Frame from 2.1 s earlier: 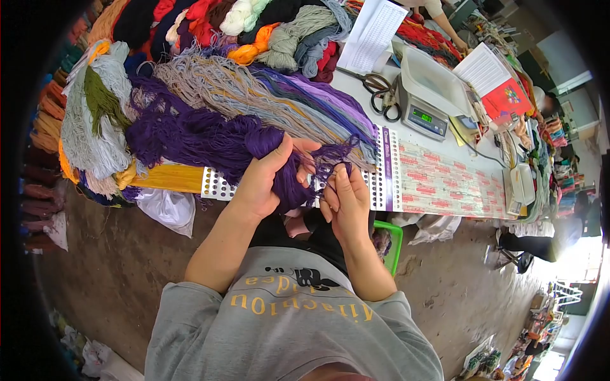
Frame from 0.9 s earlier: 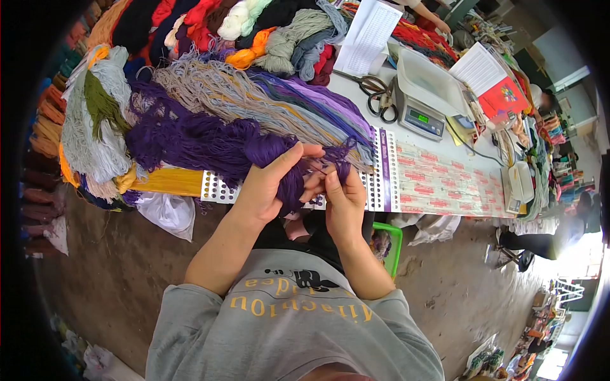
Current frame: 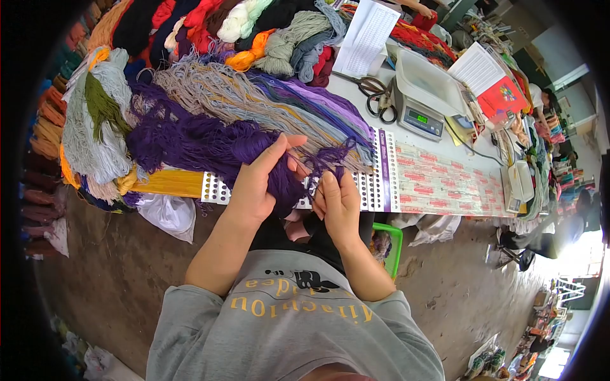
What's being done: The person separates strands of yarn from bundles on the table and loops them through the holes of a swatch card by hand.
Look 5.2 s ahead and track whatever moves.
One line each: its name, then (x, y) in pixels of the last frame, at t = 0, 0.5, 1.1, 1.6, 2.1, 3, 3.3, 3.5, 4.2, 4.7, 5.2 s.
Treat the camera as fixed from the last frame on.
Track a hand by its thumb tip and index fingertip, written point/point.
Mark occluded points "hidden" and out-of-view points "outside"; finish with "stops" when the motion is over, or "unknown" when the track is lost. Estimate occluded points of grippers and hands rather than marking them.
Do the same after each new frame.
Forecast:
large purple yarn bundle: (213, 148) (214, 145) (206, 138) (227, 142) (166, 135) (223, 160) (221, 158) (218, 158) (224, 158) (202, 142) (227, 163)
small bunch of purple yarn strands: (330, 160) (337, 161) (357, 154) (412, 135) (462, 195) (404, 187) (400, 188) (394, 190) (385, 191) (281, 148) (313, 172)
white perforated swatch card: (309, 192) (309, 192) (309, 192) (309, 192) (309, 192) (334, 194) (327, 193) (324, 194) (328, 195) stops
left hand: (282, 139)/(301, 142) (273, 128)/(292, 150) (239, 101)/(253, 67) (189, 76)/(205, 61) (111, 41)/(124, 31) (320, 176)/(321, 179) (312, 171)/(306, 181) (305, 165)/(305, 169) (321, 180)/(324, 178) (224, 117)/(234, 125) (310, 174)/(317, 151)
right hand: (327, 174)/(323, 181) (358, 166)/(353, 176) (388, 148)/(398, 143) (526, 121)/(518, 125) (494, 140)/(486, 138) (330, 178)/(331, 176) (326, 178)/(331, 171) (326, 176)/(331, 171) (332, 175)/(334, 168) (325, 180)/(328, 176) (332, 179)/(337, 176)

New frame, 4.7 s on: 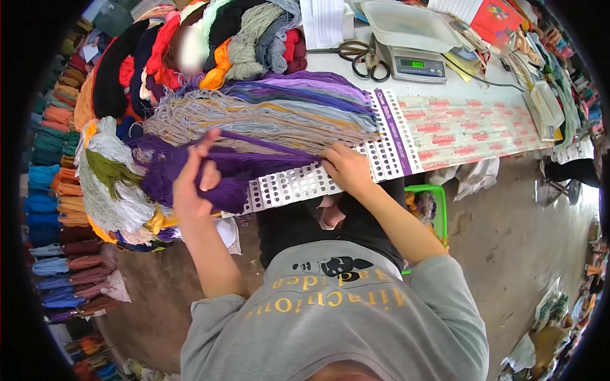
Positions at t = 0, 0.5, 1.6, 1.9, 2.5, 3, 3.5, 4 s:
large purple yarn bundle: (181, 176) (223, 180) (180, 180) (166, 177) (199, 185) (197, 184) (195, 184) (184, 187)
small bunch of purple yarn strands: (262, 150) (311, 159) (248, 146) (226, 161) hidden hidden hidden hidden
left hand: (191, 147)/(203, 149) (307, 162)/(306, 137) (190, 136)/(189, 126) (139, 135)/(135, 123) (285, 140)/(311, 141) (260, 134)/(284, 129) (262, 136)/(287, 132) (267, 137)/(289, 141)
right hand: (327, 162)/(328, 158) (334, 159)/(338, 155) (323, 166)/(328, 156) (321, 167)/(327, 157) (300, 162)/(297, 163) (318, 154)/(313, 167) (322, 151)/(315, 166) (301, 169)/(299, 177)

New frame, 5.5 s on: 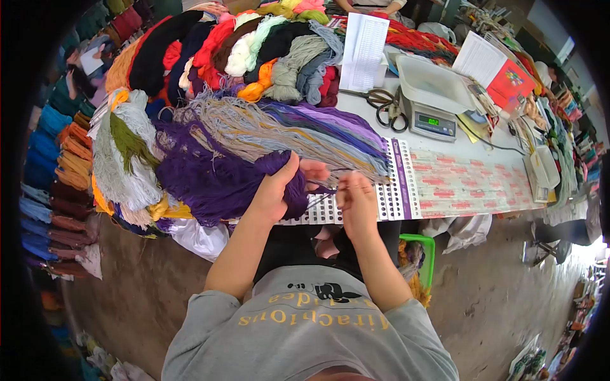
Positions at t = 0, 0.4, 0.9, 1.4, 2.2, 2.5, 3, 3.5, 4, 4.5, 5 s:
large purple yarn bundle: (224, 181) (227, 179) (225, 179) (225, 180) (225, 181) (224, 181) (223, 181) (222, 180) (219, 181) (228, 168) (174, 160)
small bunch of purple yarn strands: (324, 190) (330, 180) (334, 183) (320, 191) (328, 182) (331, 179) (329, 180) (329, 180) (322, 184) (392, 163) (495, 180)
left hand: (293, 154)/(320, 167) (308, 164)/(332, 170) (295, 155)/(318, 160) (295, 154)/(316, 168) (299, 159)/(323, 162) (296, 156)/(317, 160) (295, 154)/(312, 158) (293, 155)/(311, 160) (293, 154)/(312, 158) (163, 132)/(164, 139) (83, 104)/(91, 88)
right hand: (352, 175)/(342, 180) (324, 187)/(322, 190) (337, 183)/(331, 191) (319, 199)/(313, 209) (330, 187)/(325, 189) (339, 183)/(332, 190) (343, 182)/(335, 194) (342, 181)/(334, 193) (325, 192)/(322, 200) (487, 156)/(481, 153) (554, 150)/(549, 148)

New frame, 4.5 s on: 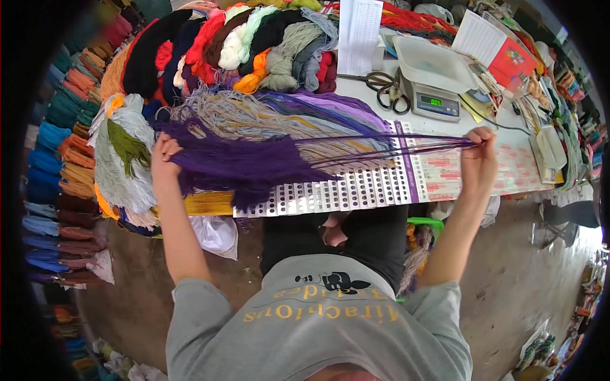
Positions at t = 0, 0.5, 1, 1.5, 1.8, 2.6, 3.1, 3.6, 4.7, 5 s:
large purple yarn bundle: (229, 162) (174, 159) (242, 171) (246, 172) (246, 171) (252, 170) (235, 160) (254, 176) (249, 178) (210, 164)
small bunch of purple yarn strands: (396, 146) (502, 160) (432, 169) (430, 170) (428, 173) (413, 176) (314, 161) (345, 175) (345, 176) (286, 152)
white perforated swatch card: (345, 191) (345, 191) (355, 193) (362, 192) (355, 193) stops
left hand: (160, 132)/(161, 139) (77, 116)/(84, 99) (333, 171)/(342, 179) (351, 177)/(353, 178) (338, 179)/(332, 184) (344, 173)/(352, 169) (280, 144)/(293, 148) (339, 174)/(338, 147) (330, 165)/(335, 147) (211, 117)/(211, 112)
right hand: (493, 135)/(486, 133) (561, 130)/(556, 128) (360, 176)/(359, 175) (358, 176)/(358, 176) (356, 177)/(361, 172) (361, 174)/(362, 168) (353, 180)/(356, 176) (365, 177)/(370, 173) (350, 183)/(357, 174) (350, 183)/(356, 173)

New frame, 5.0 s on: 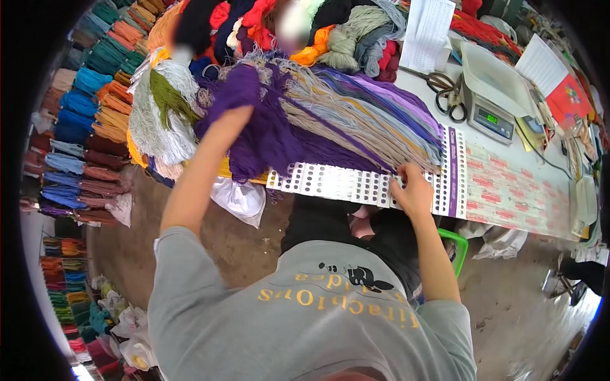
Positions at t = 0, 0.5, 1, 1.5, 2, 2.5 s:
large purple yarn bundle: (253, 129) (186, 95) (152, 87) (232, 125) (231, 121) (293, 147)
small bunch of purple yarn strands: (335, 133) (322, 135) hidden hidden hidden hidden
left hand: (262, 82)/(264, 76) (138, 19)/(138, 16) unknown

